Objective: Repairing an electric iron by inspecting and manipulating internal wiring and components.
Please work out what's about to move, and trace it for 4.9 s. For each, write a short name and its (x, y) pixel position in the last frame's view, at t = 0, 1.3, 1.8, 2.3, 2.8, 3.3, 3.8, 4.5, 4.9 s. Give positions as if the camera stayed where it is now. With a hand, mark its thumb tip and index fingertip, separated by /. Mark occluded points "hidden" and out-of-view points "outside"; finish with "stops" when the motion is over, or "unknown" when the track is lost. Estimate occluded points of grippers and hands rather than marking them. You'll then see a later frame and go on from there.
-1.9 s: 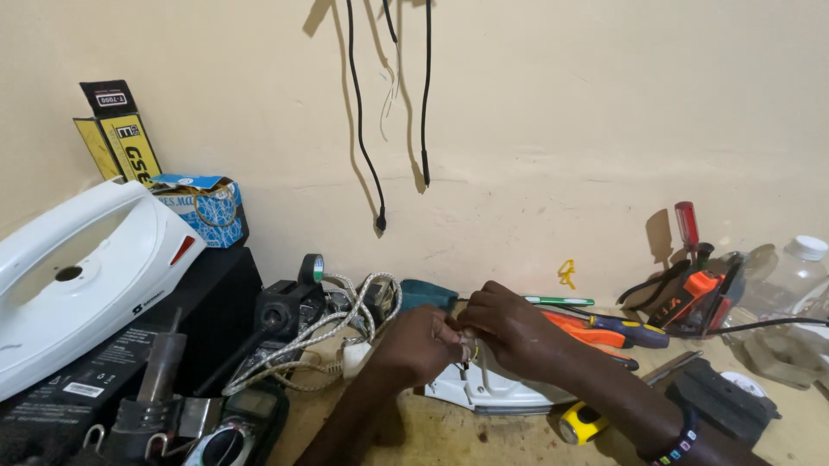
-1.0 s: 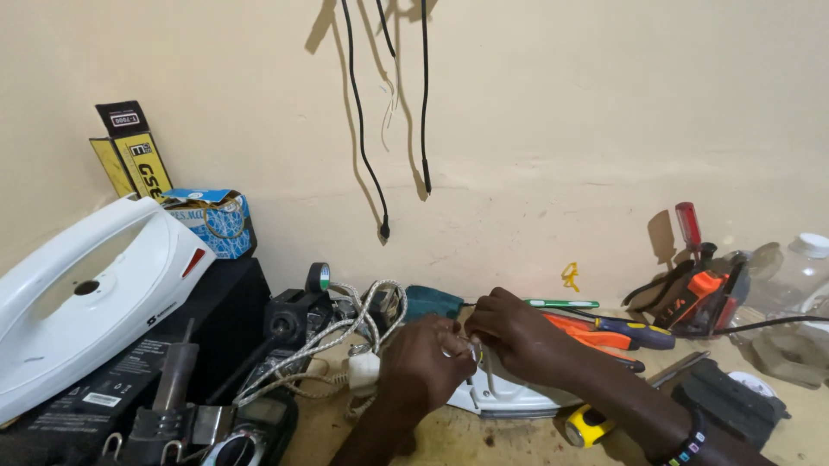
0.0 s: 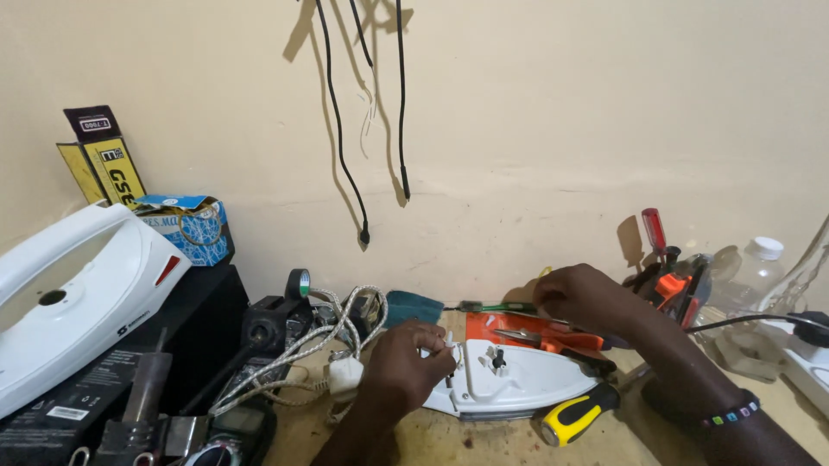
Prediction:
orange-handled needle-nose pliers: (549, 343) (549, 343) (532, 338) (541, 265) (496, 325) (486, 336) (490, 313) (463, 325) (458, 341)
right hand: (551, 306)/(542, 317) (497, 305)/(485, 303) (537, 354)/(537, 340) (533, 315)/(545, 302) (523, 331)/(508, 317) (508, 345)/(498, 332) (491, 312)/(496, 318) (458, 337)/(455, 341) (452, 336)/(463, 345)

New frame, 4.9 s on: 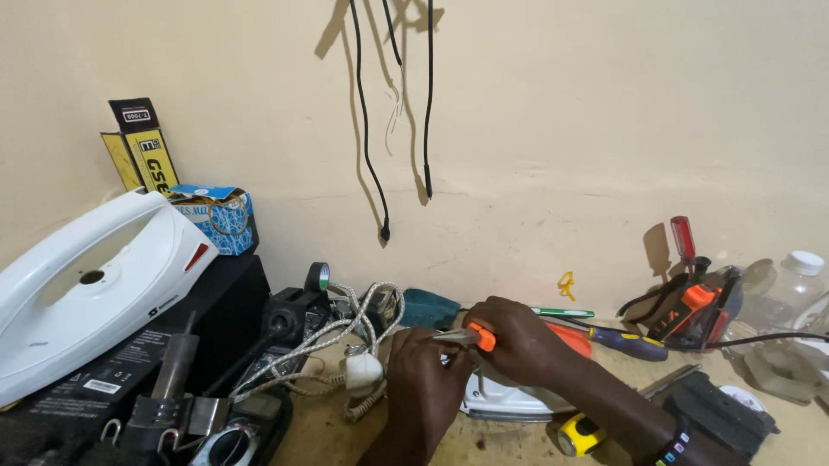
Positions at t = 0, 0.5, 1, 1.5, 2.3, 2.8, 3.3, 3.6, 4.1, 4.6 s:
orange-handled needle-nose pliers: (477, 337) (477, 331) (516, 326) (506, 335) stops
left hand: (456, 355)/(460, 359) (466, 350)/(457, 348) (460, 345)/(459, 353) (462, 350)/(460, 348) (458, 347)/(455, 346) (462, 350)/(459, 349) (465, 350)/(462, 348) (457, 353)/(461, 335) stops
right hand: (468, 335)/(478, 344) (469, 338)/(463, 328) (542, 334)/(525, 319) (525, 345)/(504, 309) (516, 335)/(493, 310) (520, 332)/(495, 306) (524, 327)/(495, 306) (519, 331)/(505, 316) (509, 335)/(493, 313) (514, 339)/(496, 321)

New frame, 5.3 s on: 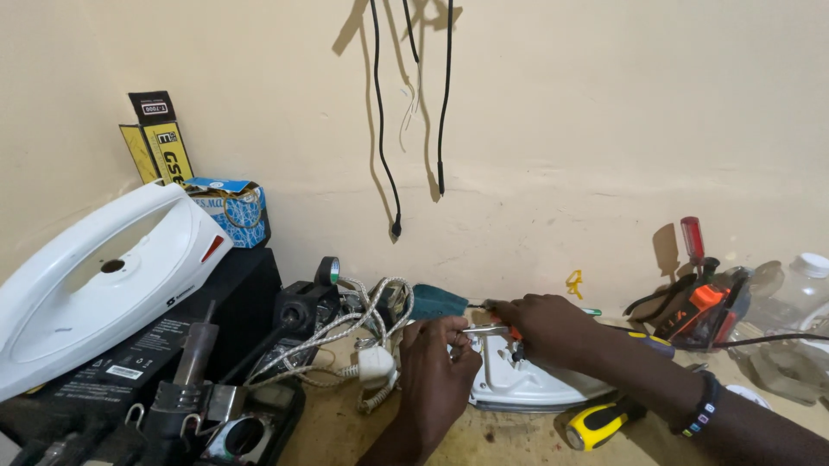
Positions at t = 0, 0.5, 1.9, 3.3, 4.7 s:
orange-handled needle-nose pliers: (510, 331) (511, 334) (544, 307) (586, 340) hidden
small white wire connector: hidden hidden hidden (475, 338) (510, 290)
left hand: (463, 354)/(463, 328) (464, 356)/(468, 327) (466, 349)/(471, 324) (462, 351)/(467, 329) (476, 353)/(473, 349)
right hand: (524, 342)/(487, 306) (525, 341)/(490, 314) (558, 322)/(551, 303) (481, 329)/(477, 335) (511, 295)/(506, 294)

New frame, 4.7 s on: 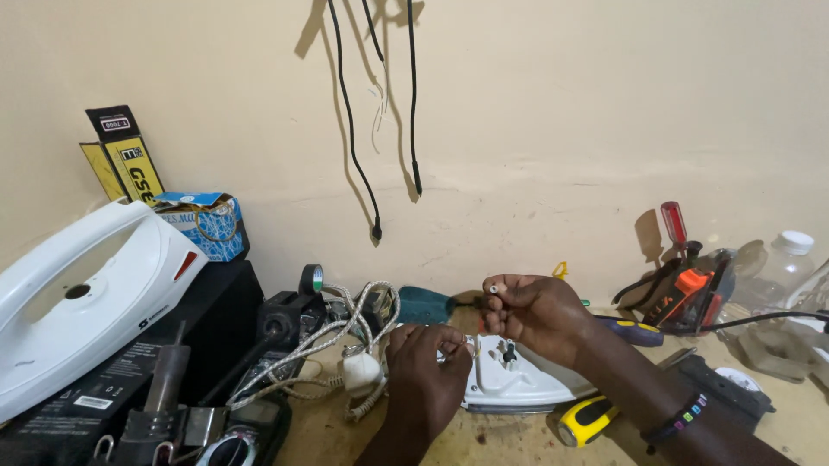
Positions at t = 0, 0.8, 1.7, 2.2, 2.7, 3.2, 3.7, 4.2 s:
orange-handled needle-nose pliers: hidden (546, 325) (503, 282) (486, 296) (488, 286) (488, 289) stops
small white wire connector: (494, 287) (468, 270) (450, 266) (453, 268) (457, 269) stops
left hand: (462, 353)/(460, 349) (467, 271)/(469, 266) (443, 272)/(447, 269) (447, 271)/(449, 271) (452, 273)/(454, 269) stops
right hand: (496, 292)/(490, 291) (574, 329)/(557, 321) (514, 304)/(505, 285) (486, 312)/(479, 295) (506, 311)/(499, 293) (503, 310)/(496, 297) (493, 310)/(505, 304) (491, 311)/(503, 304)

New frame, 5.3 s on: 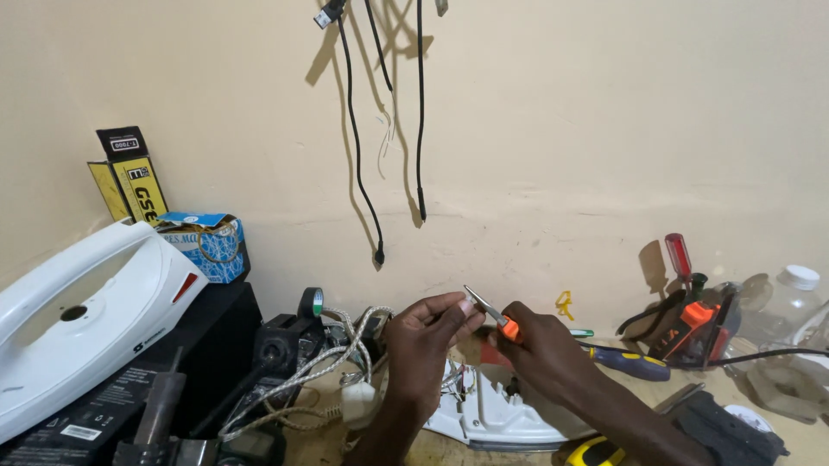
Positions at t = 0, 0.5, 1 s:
orange-handled needle-nose pliers: (503, 322) (564, 331) (580, 367)
small white wire connector: (470, 302) (473, 309) (483, 335)
left hand: (466, 303)/(467, 297) (469, 311)/(470, 308) (479, 334)/(483, 335)
right hand: (491, 336)/(507, 337) (563, 349)/(577, 341) (580, 384)/(589, 359)

